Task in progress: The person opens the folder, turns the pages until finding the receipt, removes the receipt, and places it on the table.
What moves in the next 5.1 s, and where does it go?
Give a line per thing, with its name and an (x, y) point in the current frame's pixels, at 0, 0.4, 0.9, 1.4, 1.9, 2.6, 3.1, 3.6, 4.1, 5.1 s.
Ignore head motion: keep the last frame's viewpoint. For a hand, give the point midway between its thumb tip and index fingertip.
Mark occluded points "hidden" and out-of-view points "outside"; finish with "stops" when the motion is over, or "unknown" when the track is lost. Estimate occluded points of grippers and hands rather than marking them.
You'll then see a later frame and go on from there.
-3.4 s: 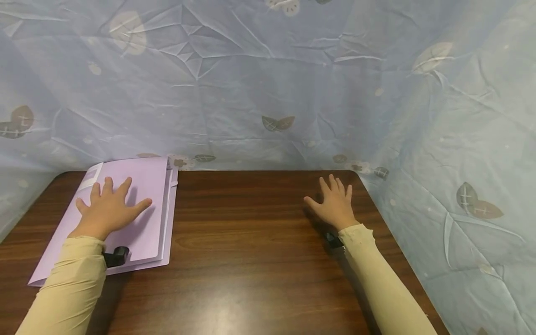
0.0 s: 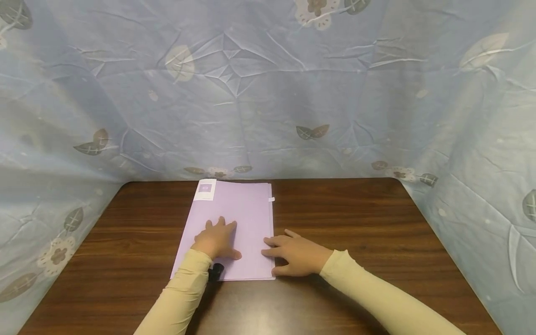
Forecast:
lavender folder: (230, 229) (250, 231) (274, 236) (287, 239) (286, 237) (287, 231) (287, 229) (287, 228) stops
left hand: (238, 239) (258, 248) (282, 261) (278, 268) (268, 256) (269, 250) (289, 257) (298, 263) (298, 263) (299, 256)
right hand: (269, 261) (289, 265) (316, 273) (328, 274) (325, 237) (320, 232) (320, 229) (323, 231) (325, 233) (328, 235)

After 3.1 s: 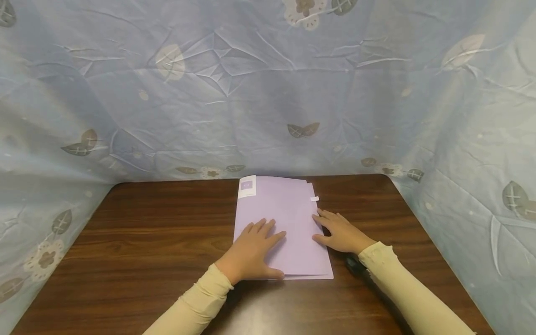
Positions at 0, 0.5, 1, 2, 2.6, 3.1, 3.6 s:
lavender folder: (281, 226) (280, 225) (281, 224) (279, 221) (277, 214) (272, 211) hidden
left hand: (282, 253) (292, 259) (292, 258) (292, 251) (290, 238) (287, 241) unknown

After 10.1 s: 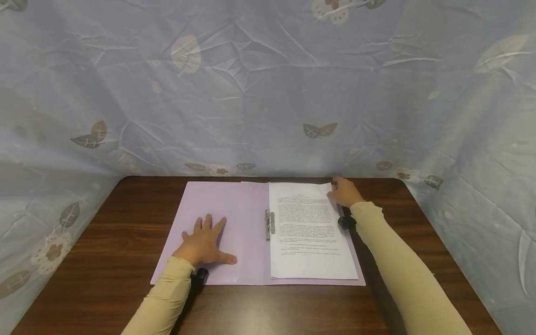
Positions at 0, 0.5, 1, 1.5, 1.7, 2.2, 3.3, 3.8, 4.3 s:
white printed page: (307, 228) (308, 227) (309, 229) (310, 228) (310, 227) (318, 229) (323, 227) (322, 228) hidden
right hand: (330, 187) (329, 187) (335, 212) (337, 213) (339, 212) (345, 213) (349, 210) (343, 195) unknown

